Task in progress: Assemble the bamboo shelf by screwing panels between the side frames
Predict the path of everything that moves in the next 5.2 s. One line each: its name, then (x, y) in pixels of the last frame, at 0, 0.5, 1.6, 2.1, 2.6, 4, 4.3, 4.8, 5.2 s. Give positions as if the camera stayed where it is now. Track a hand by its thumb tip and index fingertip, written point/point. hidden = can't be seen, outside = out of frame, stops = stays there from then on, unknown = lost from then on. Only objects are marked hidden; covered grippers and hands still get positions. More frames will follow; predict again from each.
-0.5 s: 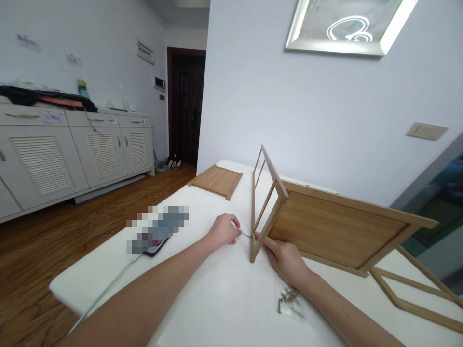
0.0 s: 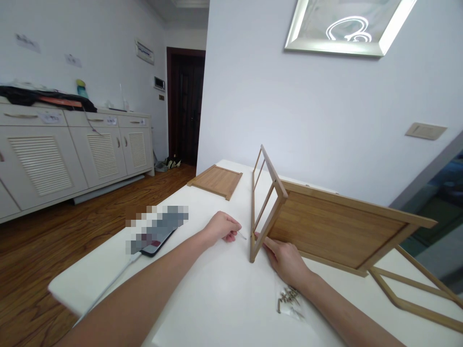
left hand: (241, 227)/(240, 230) (236, 222)/(236, 225) (234, 229)/(237, 232) (237, 235)/(239, 236) (235, 234)/(237, 235) (235, 232)/(238, 231) (235, 232)/(238, 232) (236, 231)/(238, 232) (239, 230)/(238, 231)

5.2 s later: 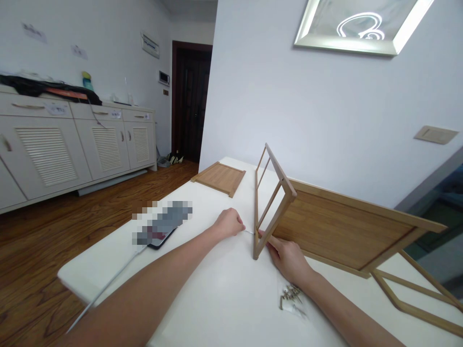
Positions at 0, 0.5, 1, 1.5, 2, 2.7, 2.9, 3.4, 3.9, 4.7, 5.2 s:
left hand: (242, 227)/(242, 229) (242, 228)/(242, 229) (238, 223)/(240, 227) (235, 228)/(241, 225) (237, 226)/(242, 226) (233, 219)/(242, 218) (235, 219)/(244, 213) (242, 224)/(249, 227) (243, 226)/(248, 230) (246, 223)/(247, 228) (246, 222)/(245, 227)

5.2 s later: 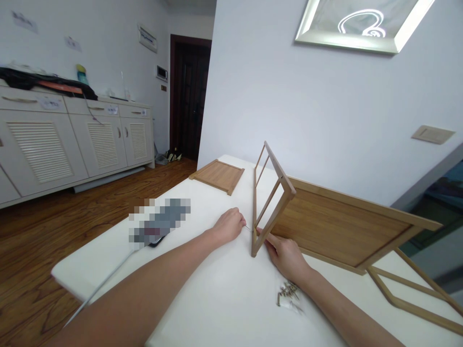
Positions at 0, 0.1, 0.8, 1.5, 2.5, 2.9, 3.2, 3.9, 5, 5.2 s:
left hand: (244, 220)/(244, 224) (244, 220)/(244, 224) (243, 228)/(244, 227) (235, 222)/(244, 218) (237, 227)/(241, 225) (237, 230)/(242, 227) (237, 229)/(243, 227) (238, 226)/(239, 231) (239, 219)/(244, 222) (240, 219)/(245, 222)

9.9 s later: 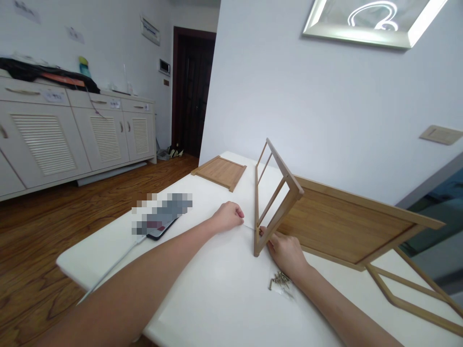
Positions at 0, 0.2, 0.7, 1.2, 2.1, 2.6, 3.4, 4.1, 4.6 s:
small metal hex key: (247, 226) (247, 226) (247, 227) (247, 227) (247, 228) (247, 226) (249, 228) (247, 227) (257, 209)
bamboo shelf panel: (347, 224) (347, 224) (346, 223) (346, 224) (346, 224) (347, 224) (343, 226) (331, 227) (332, 228)
left hand: (241, 222)/(242, 219) (241, 223)/(242, 219) (240, 226)/(240, 221) (241, 224)/(241, 221) (239, 225)/(242, 223) (238, 221)/(241, 223) (239, 222)/(241, 224) (236, 222)/(240, 224) (254, 208)/(249, 209)

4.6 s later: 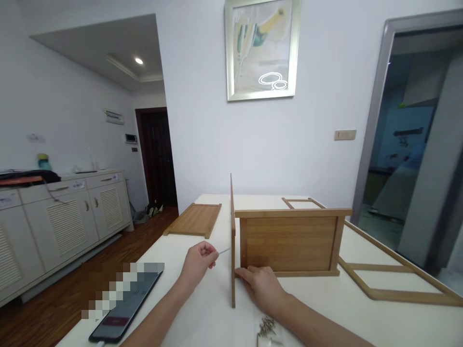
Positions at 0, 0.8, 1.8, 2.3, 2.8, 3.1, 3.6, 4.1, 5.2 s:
small metal hex key: (223, 252) (224, 259) (225, 272) (221, 218) (224, 210) stops
bamboo shelf panel: (290, 243) (289, 245) (292, 249) (292, 253) (288, 251) stops
left hand: (219, 252)/(215, 254) (222, 251)/(218, 256) (226, 255)/(221, 260) (213, 213)/(212, 216) (217, 202)/(218, 206) (219, 203)/(221, 207) (217, 203)/(219, 206) (219, 203)/(219, 207) (220, 206)/(222, 217)
right hand: (245, 277)/(235, 272) (252, 218)/(245, 210) (241, 220)/(233, 213) (240, 211)/(231, 213) stops

